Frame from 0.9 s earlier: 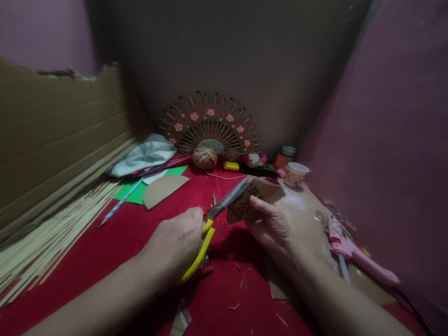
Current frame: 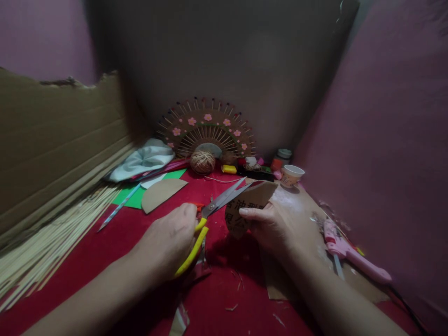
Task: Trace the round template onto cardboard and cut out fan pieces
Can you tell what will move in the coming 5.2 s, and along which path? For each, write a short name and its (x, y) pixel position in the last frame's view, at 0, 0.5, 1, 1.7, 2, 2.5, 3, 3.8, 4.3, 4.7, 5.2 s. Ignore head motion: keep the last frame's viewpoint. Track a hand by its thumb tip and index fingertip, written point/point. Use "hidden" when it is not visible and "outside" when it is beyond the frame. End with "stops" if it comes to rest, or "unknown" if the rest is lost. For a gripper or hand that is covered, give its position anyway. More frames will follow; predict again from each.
cardboard piece with printed characters: (246, 206) (245, 210) (245, 211) (244, 214) (244, 214) (243, 217) (244, 218) (242, 221) stops
left hand: (201, 224)/(196, 227) (198, 229)/(193, 228) (202, 227)/(194, 229) (204, 241)/(194, 235) (201, 233)/(192, 235) (205, 237)/(193, 236) (201, 237)/(192, 238) (204, 230)/(195, 234) (199, 234)/(192, 238) (196, 230)/(189, 236) (197, 230)/(190, 235)
right hand: (244, 213)/(243, 191) (242, 217)/(240, 190) (248, 200)/(244, 187) (245, 202)/(246, 198) (245, 203)/(246, 198) (248, 197)/(246, 198) (245, 202)/(246, 201) (241, 207)/(238, 205) (238, 211)/(235, 207) (238, 210)/(235, 207) (238, 212)/(232, 213)

